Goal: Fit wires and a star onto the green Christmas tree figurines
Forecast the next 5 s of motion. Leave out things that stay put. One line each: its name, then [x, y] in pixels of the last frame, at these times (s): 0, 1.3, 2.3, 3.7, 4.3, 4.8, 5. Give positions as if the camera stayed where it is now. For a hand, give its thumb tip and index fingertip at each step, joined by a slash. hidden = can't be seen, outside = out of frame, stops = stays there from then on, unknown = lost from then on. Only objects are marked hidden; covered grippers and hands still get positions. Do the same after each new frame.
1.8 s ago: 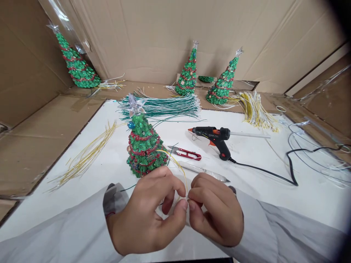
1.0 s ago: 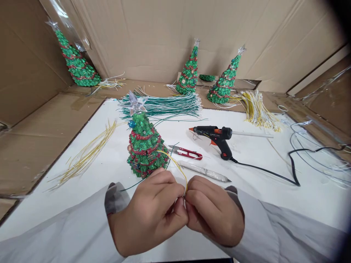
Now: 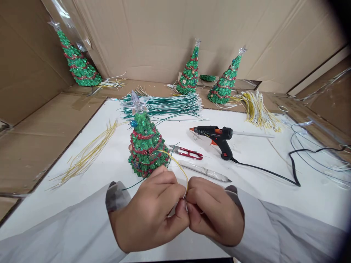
red thread snips: [186, 153] [186, 153] [186, 153] hidden [202, 187] stops
yellow and white wire strands: [183, 172] [181, 172] [179, 168] [168, 168] stops
left hand: [179, 194]/[174, 213] [179, 196]/[172, 213] [187, 188]/[197, 196] [181, 190]/[179, 198] [179, 186]/[180, 191] [179, 186]/[181, 188] [178, 186]/[180, 191]
right hand: [189, 201]/[192, 218] [189, 201]/[194, 218] [201, 187]/[206, 210] unknown

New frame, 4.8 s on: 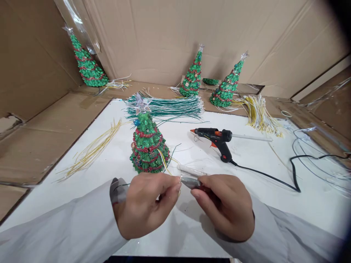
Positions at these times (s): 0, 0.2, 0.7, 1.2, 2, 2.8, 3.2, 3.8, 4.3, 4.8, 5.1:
red thread snips: [200, 184] [200, 184] [213, 180] [209, 185] [215, 173] [210, 187] [208, 174] [228, 177] [242, 164] [231, 163] [223, 166]
yellow and white wire strands: [166, 167] [166, 166] [167, 162] [168, 162] [168, 162] [169, 170] [171, 168] [190, 161] [190, 156] [187, 161] [185, 165]
left hand: [177, 183]/[179, 185] [176, 184]/[178, 188] [178, 180]/[179, 186] [182, 181]/[186, 183] [182, 182]/[187, 184] [181, 186]/[184, 187] [183, 183]/[185, 180] [205, 165]/[201, 173] [208, 160]/[204, 167] [206, 167]/[199, 171] [199, 173]/[196, 177]
right hand: [194, 189]/[196, 194] [196, 190]/[197, 196] [195, 181]/[201, 179] [192, 183]/[189, 181] [193, 172]/[193, 170] [191, 186]/[192, 189] [186, 178]/[188, 179] [209, 172]/[207, 175] [213, 160]/[212, 172] [209, 164]/[204, 176] [219, 169]/[214, 181]

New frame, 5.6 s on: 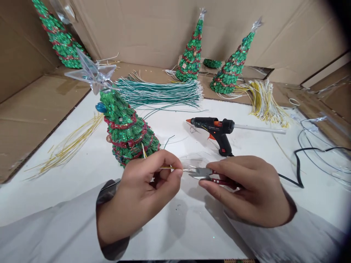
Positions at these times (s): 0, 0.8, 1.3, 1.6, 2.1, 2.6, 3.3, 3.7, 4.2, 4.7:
red thread snips: [213, 176] [212, 176] [211, 176] [212, 176] [208, 192] [207, 193] stops
yellow and white wire strands: [166, 168] [167, 168] [166, 168] [166, 167] [171, 175] stops
left hand: [180, 171]/[179, 177] [180, 171]/[181, 177] [180, 171]/[179, 179] [180, 170]/[180, 178] [176, 185]/[173, 195] [178, 186]/[175, 197] [185, 187]/[180, 195] [186, 189]/[178, 196] [183, 191]/[176, 198] [183, 192]/[177, 198]
right hand: [203, 184]/[208, 185] [201, 182]/[208, 184] [202, 179]/[209, 186] [203, 178]/[210, 186] [198, 199]/[203, 197] [198, 202]/[202, 198] [200, 199]/[205, 197] [201, 196]/[207, 198] [201, 203]/[202, 197] [198, 200]/[202, 197]

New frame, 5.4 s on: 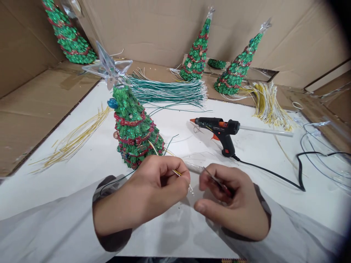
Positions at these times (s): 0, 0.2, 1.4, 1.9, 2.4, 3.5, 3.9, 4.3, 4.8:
red thread snips: [219, 185] [218, 183] [222, 178] [232, 181] [236, 187] [210, 170] [209, 168] [208, 181] [210, 184]
yellow and white wire strands: [177, 173] [176, 171] [178, 173] [173, 162] [171, 167] [173, 169] [172, 169] [172, 169] [167, 168]
left hand: [190, 183]/[183, 190] [191, 178]/[187, 188] [190, 186]/[188, 188] [184, 178]/[196, 181] [188, 186]/[182, 196] [180, 188]/[187, 193] [188, 185]/[183, 196] [180, 188]/[187, 192] [169, 200]/[181, 182]
right hand: [190, 203]/[205, 193] [185, 191]/[193, 193] [196, 190]/[193, 196] [195, 184]/[195, 189] [193, 193]/[196, 194] [198, 178]/[202, 188] [205, 168]/[195, 179] [205, 176]/[198, 194] [202, 188]/[202, 188]

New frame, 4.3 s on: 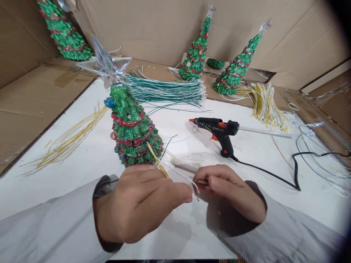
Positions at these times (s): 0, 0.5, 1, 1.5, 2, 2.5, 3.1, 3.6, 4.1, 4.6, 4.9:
red thread snips: [207, 183] [210, 186] [211, 179] [212, 181] [209, 194] [207, 196] [203, 200] [200, 204] [200, 203] [205, 196] [207, 197]
left hand: [180, 190]/[187, 194] [168, 203]/[180, 184] [172, 188]/[182, 184] [178, 184]/[180, 193] [186, 193]/[184, 200] [170, 186]/[182, 204] [167, 189]/[180, 208] [167, 193]/[180, 212] [169, 191]/[181, 206] [168, 185]/[178, 200] [175, 188]/[176, 196]
right hand: [205, 177]/[198, 196] [202, 189]/[201, 189] [202, 182]/[207, 188] [202, 187]/[204, 191] [200, 202]/[199, 205] [198, 204]/[205, 213] [195, 214]/[208, 220] [196, 214]/[206, 225] [195, 214]/[208, 221] [193, 207]/[200, 213] [195, 206]/[199, 210]

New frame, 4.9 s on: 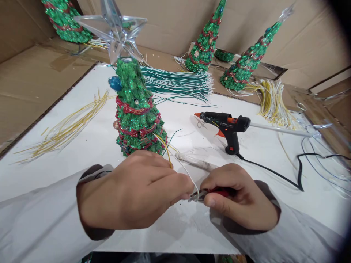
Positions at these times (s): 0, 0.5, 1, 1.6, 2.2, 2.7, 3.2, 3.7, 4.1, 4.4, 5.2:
red thread snips: [213, 194] [213, 188] [213, 185] [214, 185] [212, 186] [218, 194] [223, 195] [219, 198] [220, 197] [218, 197] [221, 196]
yellow and white wire strands: [180, 164] [178, 164] [177, 164] [178, 164] [179, 161] [185, 157] stops
left hand: [181, 184]/[182, 192] [185, 197]/[185, 191] [183, 191]/[188, 184] [181, 185]/[184, 184] [184, 184]/[184, 184] [192, 187]/[187, 193] [194, 191]/[186, 199] [196, 196]/[187, 202] [196, 198]/[188, 200] [193, 197]/[189, 201] [193, 195]/[188, 198]
right hand: [201, 203]/[203, 207] [201, 193]/[203, 198] [204, 190]/[205, 196] [202, 189]/[207, 201] [201, 189]/[204, 200] [210, 201]/[204, 195] [215, 204]/[208, 195] [212, 211]/[202, 199] [214, 211]/[204, 200] [211, 209]/[202, 200] [213, 205]/[205, 198]

